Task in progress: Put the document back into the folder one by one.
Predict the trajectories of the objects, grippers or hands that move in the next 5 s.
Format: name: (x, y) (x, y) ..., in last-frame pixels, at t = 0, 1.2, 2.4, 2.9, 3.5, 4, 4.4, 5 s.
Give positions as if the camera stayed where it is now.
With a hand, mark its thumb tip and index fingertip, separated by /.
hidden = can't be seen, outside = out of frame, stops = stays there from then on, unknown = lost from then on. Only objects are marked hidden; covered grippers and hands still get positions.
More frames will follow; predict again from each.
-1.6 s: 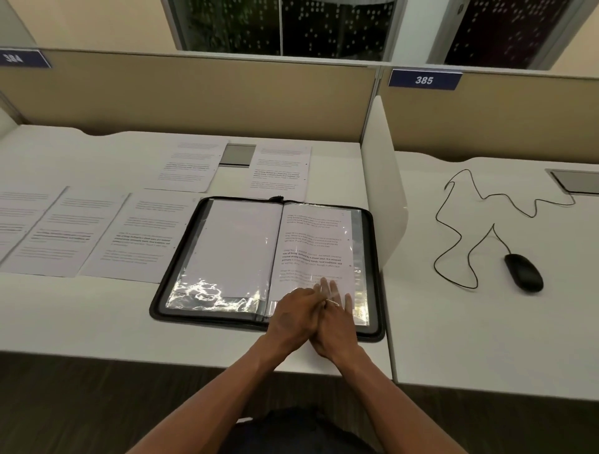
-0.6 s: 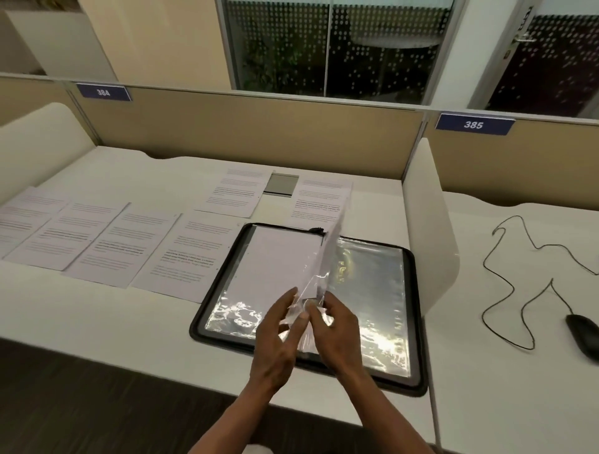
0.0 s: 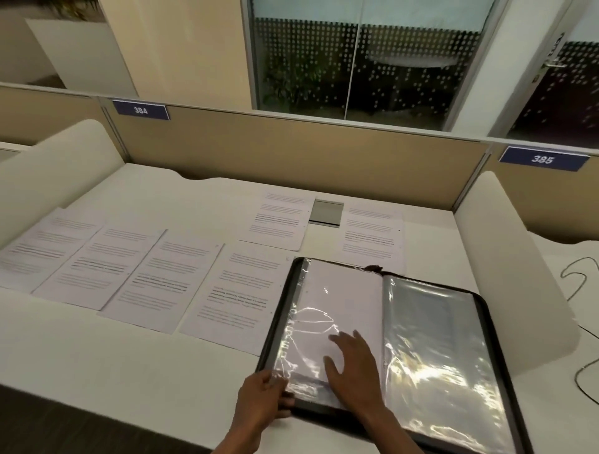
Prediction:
printed paper sheet: (280, 218) (280, 218) (286, 242) (323, 355) (436, 411) outside outside outside
left hand: (284, 379)/(287, 382) (261, 264)/(257, 258) (229, 236)/(243, 248) (297, 335)/(304, 325) (408, 379)/(412, 383) (439, 428)/(432, 433) (440, 430)/(436, 428) (441, 426)/(440, 415)
right hand: (325, 356)/(328, 336) (284, 253)/(298, 245) (307, 268)/(308, 253) (360, 367)/(357, 364) outside/(472, 449) outside outside outside

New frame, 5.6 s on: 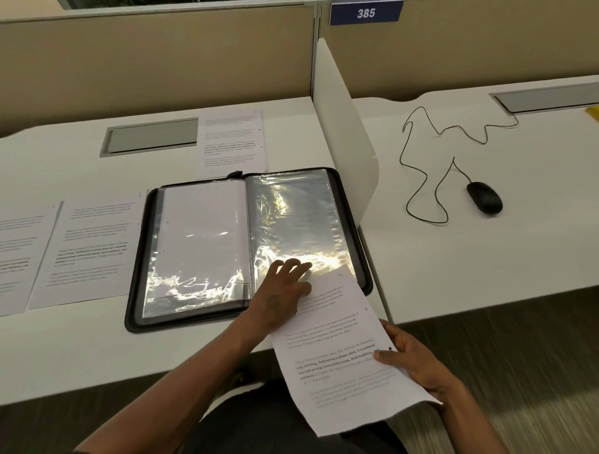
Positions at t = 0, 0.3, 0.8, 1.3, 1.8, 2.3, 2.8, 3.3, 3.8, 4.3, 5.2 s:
printed paper sheet: (342, 351) (345, 348) (338, 342) (345, 341) (330, 338) (326, 337) (320, 331) (320, 323) (318, 324) (317, 307) (291, 232)
left hand: (293, 295)/(301, 294) (308, 305)/(305, 289) (310, 310)/(303, 278) (289, 303)/(282, 283) (290, 314)/(271, 280) (295, 324)/(275, 290) (297, 323)/(277, 292) (297, 326)/(286, 295) (299, 297)/(294, 282) (300, 283)/(301, 288) (295, 274)/(299, 275)
right hand: (371, 360)/(362, 325) (368, 353)/(362, 326) (322, 329)/(315, 307) (298, 311)/(299, 281) (298, 304)/(314, 265) (297, 297)/(320, 264) (298, 303)/(307, 271) (316, 304)/(318, 288) (367, 359)/(364, 353) (343, 359)/(342, 348) (305, 273)/(297, 271)

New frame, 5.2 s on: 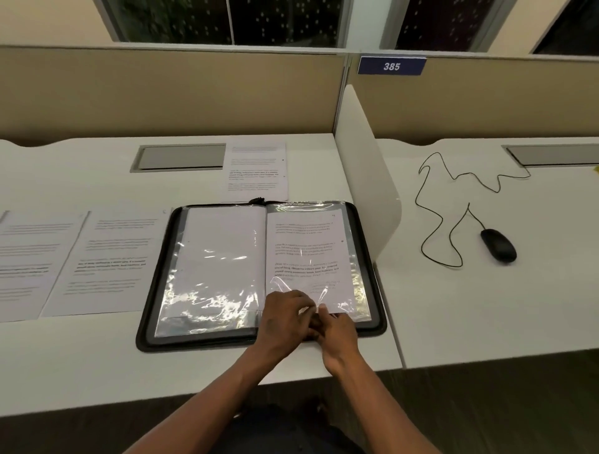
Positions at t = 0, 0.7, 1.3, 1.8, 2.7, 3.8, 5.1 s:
printed paper sheet: (310, 262) (308, 249) (231, 235) (235, 260) stops
clear plastic sleeve: (314, 260) (308, 250) (227, 236) (219, 271) (225, 269) (229, 250) (229, 250)
left hand: (313, 306)/(316, 307) (287, 293)/(288, 289) (217, 286)/(203, 282) (166, 315)/(168, 318) (154, 307)/(145, 320) (79, 290)/(71, 282) outside
right hand: (321, 306)/(314, 302) (348, 298)/(347, 306) (212, 295)/(214, 263) (223, 291)/(240, 260) (193, 288)/(214, 259) (89, 274)/(108, 234) outside

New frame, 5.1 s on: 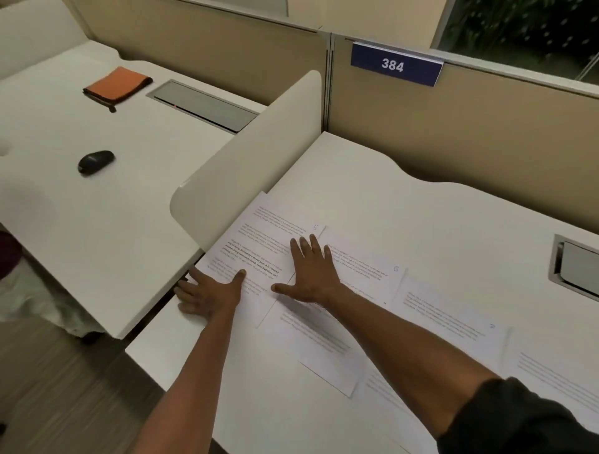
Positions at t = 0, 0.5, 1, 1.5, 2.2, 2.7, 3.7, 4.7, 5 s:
printed paper sheet: (257, 253) (259, 251) (275, 217) (328, 262) outside outside outside outside outside
left hand: (243, 273)/(191, 271) (225, 269)/(195, 263) (241, 242)/(241, 236) (293, 302)/(291, 284) outside outside unknown
right hand: (272, 285)/(295, 238) (268, 286)/(288, 243) (284, 258)/(318, 238) (366, 294)/(359, 285) outside outside unknown

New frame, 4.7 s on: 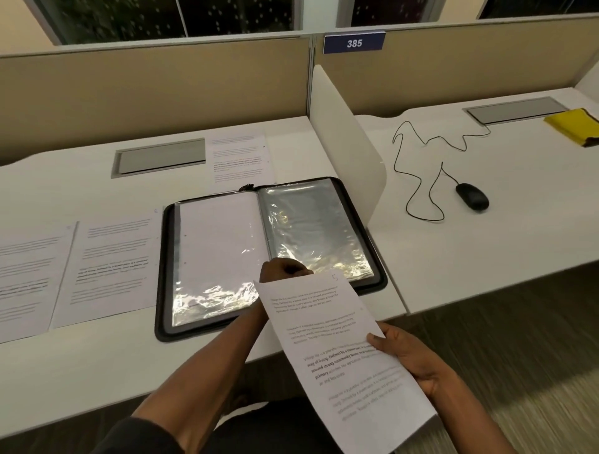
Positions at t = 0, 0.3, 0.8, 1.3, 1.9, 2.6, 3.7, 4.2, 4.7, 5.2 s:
printed paper sheet: (342, 356) (354, 354) (372, 340) (368, 350) (370, 350) (370, 347) (362, 339) (353, 337) (356, 330) (342, 316)
left hand: (310, 273)/(309, 276) (305, 281)/(306, 271) (297, 283)/(304, 279) (308, 286)/(312, 283) (320, 300)/(305, 281) (316, 316)/(298, 293) (306, 309)/(294, 290) (306, 312)/(293, 290) (313, 318)/(299, 296) (320, 335)/(312, 312)
right hand: (364, 340)/(350, 333) (380, 334)/(369, 324) (398, 323)/(390, 313) (393, 326)/(383, 315) (394, 329)/(383, 320) (392, 333)/(387, 325) (311, 313)/(304, 289) (299, 309)/(291, 283) (309, 290)/(313, 267) (339, 292)/(342, 280)

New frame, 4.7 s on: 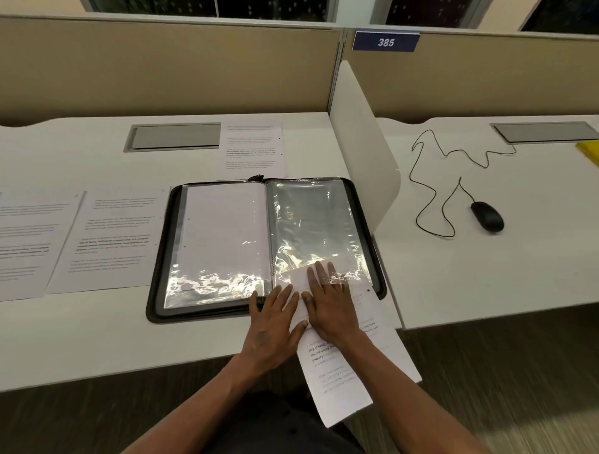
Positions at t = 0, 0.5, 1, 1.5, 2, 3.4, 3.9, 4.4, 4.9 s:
printed paper sheet: (346, 339) (334, 323) (327, 308) (324, 295) (322, 287) (310, 240) (300, 222) (299, 220) (255, 195)
clear plastic sleeve: (318, 232) (318, 232) (318, 232) (319, 235) (319, 235) (309, 226) (302, 225) (304, 227) (261, 205)
left hand: (304, 320)/(294, 296) (309, 338)/(304, 314) (316, 336)/(298, 307) (312, 301)/(309, 287) (310, 283)/(306, 288) (302, 272)/(303, 273) (296, 271)/(297, 271) (286, 271)/(288, 271) (236, 233)/(237, 223)
right hand: (304, 292)/(312, 268) (335, 297)/(339, 286) (383, 324)/(396, 318) (372, 324)/(375, 315) (367, 313)/(371, 305) (291, 282)/(294, 271) (288, 272)/(294, 262) (334, 251)/(349, 246) (255, 233)/(258, 216)

